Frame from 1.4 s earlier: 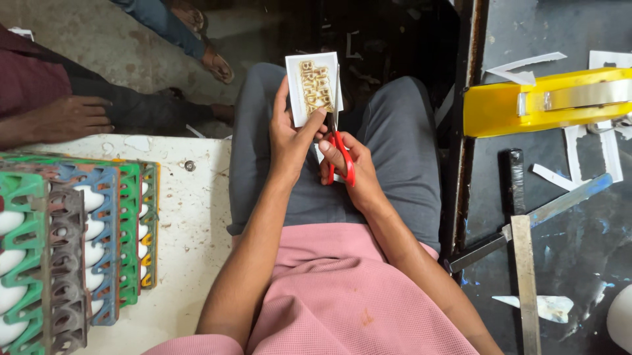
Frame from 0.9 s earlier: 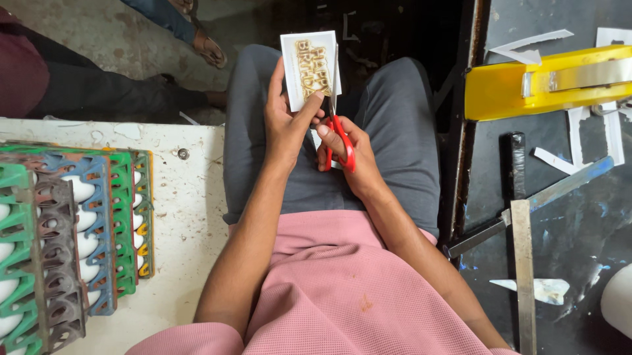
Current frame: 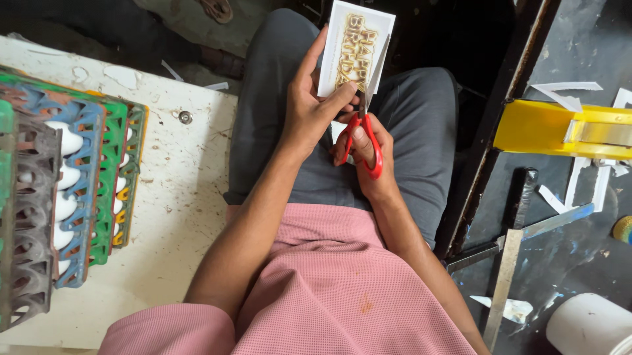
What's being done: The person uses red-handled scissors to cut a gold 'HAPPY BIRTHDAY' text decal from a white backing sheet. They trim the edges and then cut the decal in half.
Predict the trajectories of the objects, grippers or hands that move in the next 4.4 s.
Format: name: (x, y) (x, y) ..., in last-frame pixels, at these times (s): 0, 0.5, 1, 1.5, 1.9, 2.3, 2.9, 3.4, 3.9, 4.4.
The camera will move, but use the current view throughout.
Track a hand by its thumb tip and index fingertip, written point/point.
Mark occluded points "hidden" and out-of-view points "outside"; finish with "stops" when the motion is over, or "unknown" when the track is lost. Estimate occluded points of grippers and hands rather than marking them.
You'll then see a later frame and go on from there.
red-handled scissors: (363, 113) (360, 115) (365, 120) (363, 122) (378, 119) (376, 118) (378, 115) stops
left hand: (352, 86)/(328, 28) (349, 86)/(328, 27) (354, 90)/(333, 31) (351, 92)/(330, 38) (360, 90)/(341, 38) (361, 89)/(341, 40) (361, 89)/(341, 39) (362, 90)/(341, 41) (366, 92)/(346, 42) (367, 92)/(351, 40)
right hand: (359, 128)/(343, 122) (349, 129)/(341, 123) (349, 135)/(345, 128) (351, 135)/(345, 134) (364, 131)/(356, 132) (365, 128)/(355, 129) (367, 126)/(355, 128) (367, 127)/(356, 129) (365, 130)/(355, 130) (372, 131)/(359, 130)

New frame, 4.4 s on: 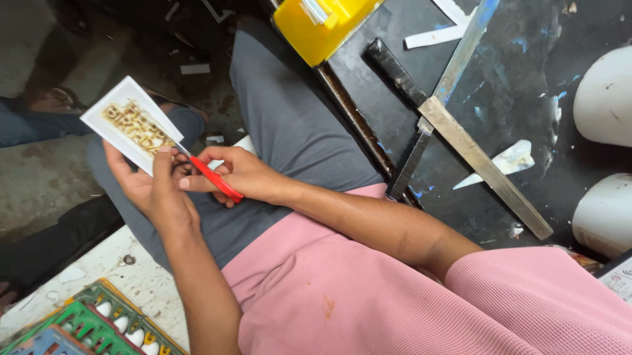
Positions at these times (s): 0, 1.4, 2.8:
white sheet with gold HAPPY BIRTHDAY decal: (133, 124) (122, 138) (115, 151)
red-handled scissors: (192, 159) (176, 171) (178, 175)
left hand: (169, 149)/(115, 129) (143, 166)/(108, 140) (116, 163)/(117, 149)
right hand: (186, 186)/(195, 180) (180, 195)/(184, 190) (177, 202)/(182, 191)

